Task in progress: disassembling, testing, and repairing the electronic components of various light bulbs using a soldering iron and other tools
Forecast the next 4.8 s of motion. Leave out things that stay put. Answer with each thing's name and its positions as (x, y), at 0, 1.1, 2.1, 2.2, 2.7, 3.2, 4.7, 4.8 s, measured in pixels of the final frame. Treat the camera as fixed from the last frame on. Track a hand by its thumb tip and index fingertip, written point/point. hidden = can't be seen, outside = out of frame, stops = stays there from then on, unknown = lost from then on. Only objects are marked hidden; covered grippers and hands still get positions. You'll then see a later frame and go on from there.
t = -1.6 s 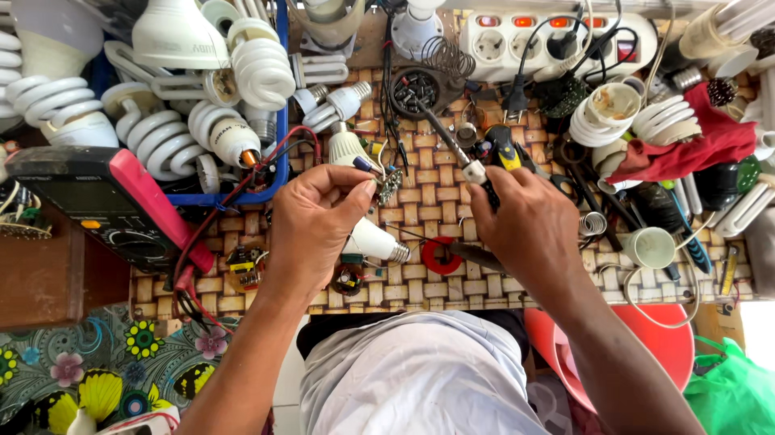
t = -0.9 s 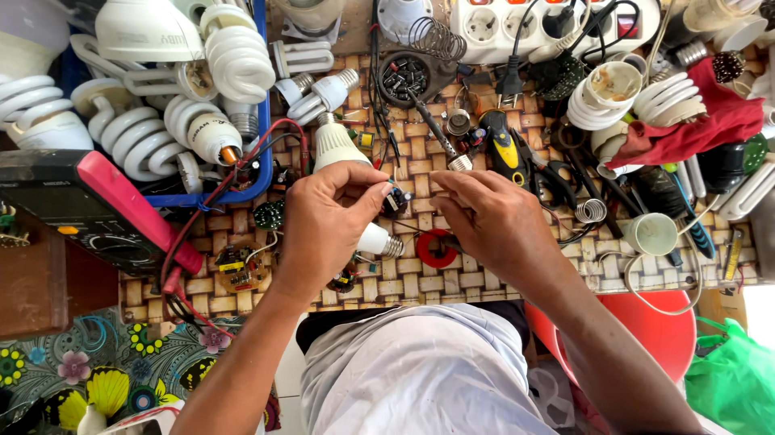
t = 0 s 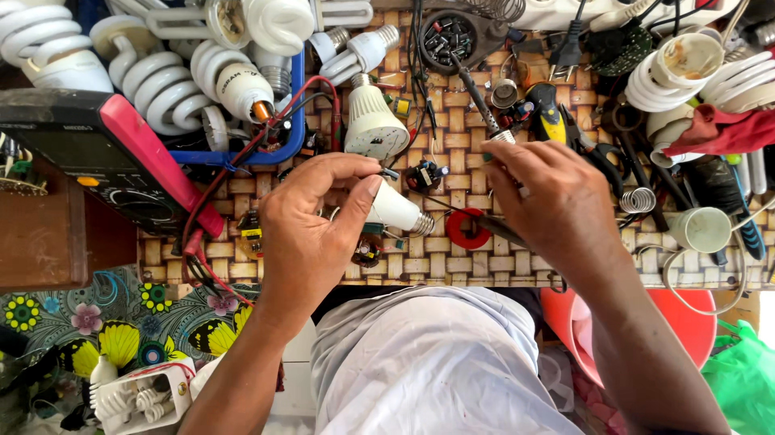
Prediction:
small round green circuit board: (425, 176) (425, 176) (425, 176) (425, 176) (416, 172) (408, 167) (409, 210) (409, 207)
dark blue cylindrical capacitor: (389, 174) (354, 198) hidden hidden hidden hidden (422, 164) (422, 164)
left hand: (371, 174)/(376, 168) (337, 196)/(344, 192) (284, 212)/(290, 208) (282, 215)/(287, 211) (240, 214)/(245, 212) (228, 219)/(231, 214) (442, 228)/(408, 186) (430, 218)/(406, 185)
right hand: (491, 162)/(484, 144) (396, 248)/(391, 231) (395, 242)/(391, 230) (391, 239)/(391, 231) (318, 193)/(321, 184) (405, 150)/(401, 149) (422, 262)/(434, 224) (423, 248)/(438, 213)

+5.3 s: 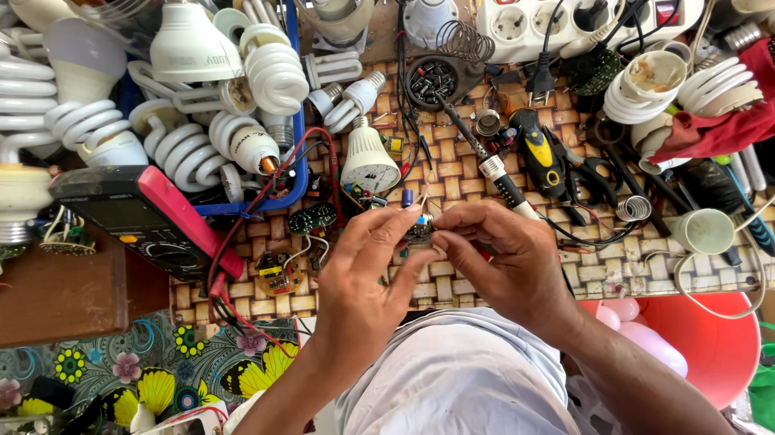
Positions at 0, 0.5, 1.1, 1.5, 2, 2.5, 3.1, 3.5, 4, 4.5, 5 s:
soldering iron: (492, 168) (492, 168) (493, 168) (501, 171) (514, 230) (509, 237) (504, 242) (498, 237) stops
small round green circuit board: (420, 231) (435, 244) (413, 227) (411, 218) (387, 203) (389, 222) (384, 223) stops
tiny light blue component: (421, 221) (428, 232) hidden hidden hidden (364, 208) (364, 211) (365, 212) (370, 220) stops
left hand: (430, 251)/(415, 212) (419, 248)/(434, 225) (393, 232)/(404, 208) (392, 225)/(399, 200) (366, 204)/(379, 189) (360, 219)/(374, 204) (356, 221)/(368, 205) (359, 219)/(371, 209) (365, 225)/(377, 214) stops
right hand: (438, 238)/(442, 227) (455, 236)/(449, 229) (499, 188)/(516, 169) (505, 187)/(517, 172) (516, 251)/(534, 220) (507, 257)/(528, 227) (500, 260)/(522, 233) (494, 258)/(520, 233) (497, 250)/(517, 226) (501, 249)/(515, 223) (499, 254)/(520, 227)

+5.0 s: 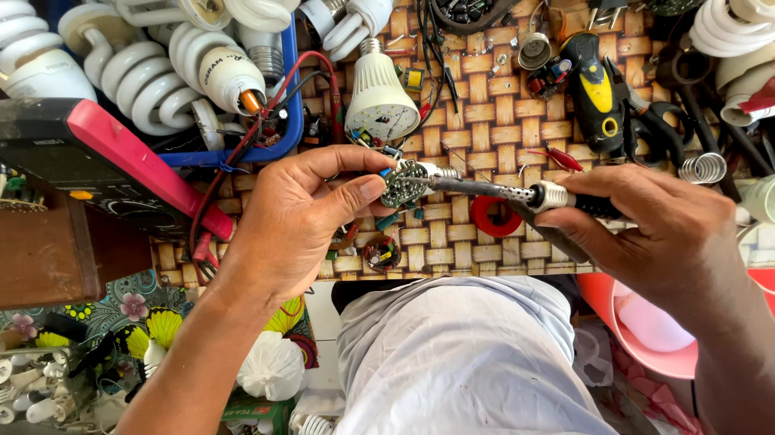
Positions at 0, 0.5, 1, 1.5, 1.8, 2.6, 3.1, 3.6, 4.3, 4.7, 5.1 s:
soldering iron: (549, 196) (551, 209) (560, 211) (553, 215) (555, 217) (556, 219) (552, 214) (533, 98) stops
small round green circuit board: (403, 184) (405, 187) (413, 186) (415, 188) (417, 188) (420, 190) (417, 183) (381, 118) (358, 131) stops
tiny light blue component: (385, 173) (385, 178) (390, 169) (396, 170) (397, 172) (400, 171) (398, 162) (369, 123) (353, 137) (441, 161) (482, 190)
knife with brown handle: (533, 217) (533, 217) (533, 217) (533, 217) (533, 217) (533, 217) (533, 217) (533, 217) (508, 175) (519, 168) (525, 204)
left hand: (383, 183)/(390, 165) (383, 193)/(386, 168) (377, 176)/(393, 159) (388, 178)/(403, 160) (388, 179)/(403, 161) (394, 175)/(409, 166) (390, 169)/(400, 159) (364, 134)/(365, 113) (344, 146)/(345, 135) (430, 164)/(431, 154) (481, 195)/(474, 184)
right hand: (541, 221)/(573, 189) (545, 232)/(574, 201) (549, 238)/(584, 202) (546, 240)/(575, 206) (548, 243)/(577, 211) (554, 242)/(579, 214) (550, 237)/(576, 207) (526, 115)/(544, 81) (515, 197)/(518, 176) (514, 197)/(513, 177) (551, 242)/(522, 199)

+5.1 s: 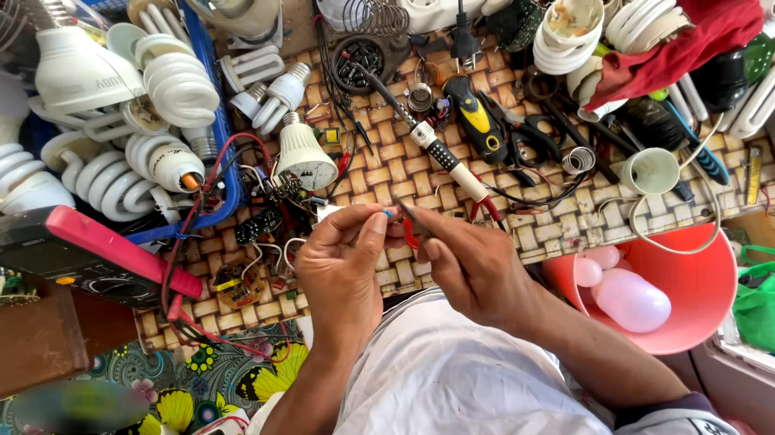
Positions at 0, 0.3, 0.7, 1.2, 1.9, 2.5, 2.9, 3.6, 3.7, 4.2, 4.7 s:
tiny light blue component: (387, 214) hidden hidden hidden (393, 226) hidden hidden hidden hidden (408, 261) (402, 256)
knife with brown handle: (412, 219) (402, 213) (407, 208) (399, 209) (401, 240) (395, 256) (411, 250) (407, 265) (409, 264) (437, 268) (438, 254)
left hand: (386, 218)/(381, 210) (392, 220)/(386, 215) (410, 217)/(404, 200) (407, 208)/(405, 191) (391, 238)/(388, 219) (399, 262)/(395, 244) (404, 260)/(398, 248) (408, 271)/(406, 254) (408, 271)/(408, 258) (408, 272)/(405, 254) (398, 265)/(401, 248)
right hand: (431, 244)/(406, 215) (425, 236)/(407, 197) (429, 236)/(410, 191) (429, 229)/(407, 195) (423, 254)/(400, 219) (423, 269)/(402, 237) (435, 261)/(412, 229) (437, 273)/(419, 248) (435, 272)/(411, 243) (420, 274)/(425, 264) (449, 261)/(423, 236)

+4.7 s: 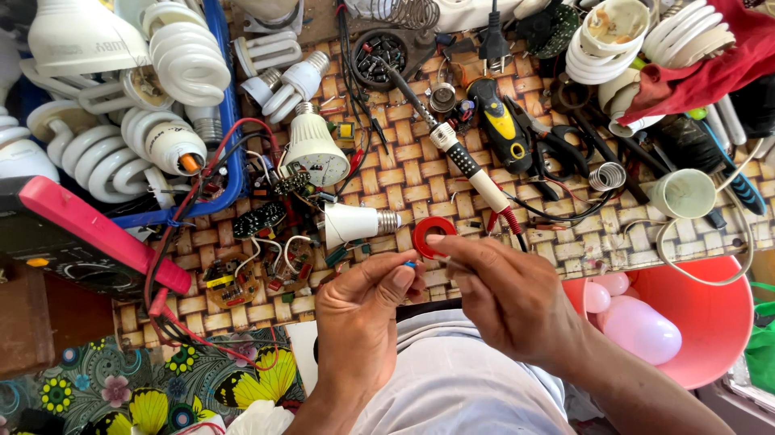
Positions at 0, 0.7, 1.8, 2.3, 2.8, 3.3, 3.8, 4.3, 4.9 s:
tiny light blue component: (411, 265) (416, 279) (428, 278) (425, 276) (423, 281) (421, 286) (419, 290) (428, 291) (423, 284)
knife with brown handle: (453, 265) (419, 288) (459, 273) (426, 284) (415, 278) (430, 282) (420, 298) (455, 287) (422, 292)
left hand: (407, 274)/(410, 256) (412, 287)/(419, 283) (424, 288)/(428, 274) (425, 289)/(419, 271) (417, 284)/(416, 266) (406, 289)/(403, 270) (411, 298)/(414, 284) (424, 299)/(426, 284) (423, 296)/(423, 280)
right hand: (466, 274)/(438, 244) (446, 293)/(415, 259) (479, 285)/(445, 252) (457, 288)/(431, 255) (446, 288)/(422, 248) (453, 288)/(431, 250) (449, 300)/(418, 262) (474, 284)/(438, 251) (451, 303)/(427, 261)

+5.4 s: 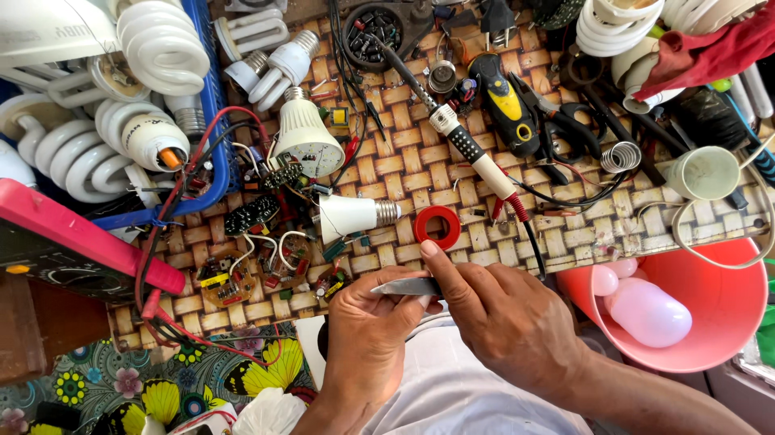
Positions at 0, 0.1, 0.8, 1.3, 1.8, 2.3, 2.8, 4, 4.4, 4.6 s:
tiny light blue component: hidden hidden hidden (427, 276) (422, 272) hidden hidden (449, 277) hidden hidden
knife with brown handle: (418, 286) (420, 279) (442, 274) (442, 273) (429, 283) (425, 282) (429, 273) (582, 142) stops
left hand: (432, 293)/(428, 277) (429, 288)/(427, 271) (425, 284)/(423, 268) (427, 288)/(415, 264) (417, 287)/(421, 263) (423, 290)/(430, 270) (414, 279)/(422, 262) (453, 294)/(443, 278) (439, 273)/(448, 263) (411, 271)/(424, 246)
right hand: (453, 285)/(428, 245) (448, 287)/(429, 243) (469, 282)/(442, 239) (456, 287)/(430, 241) (454, 288)/(427, 249) (445, 288)/(428, 244) (457, 285)/(432, 239) (504, 235)/(501, 215) (457, 283)/(437, 265) (428, 268)/(418, 250)

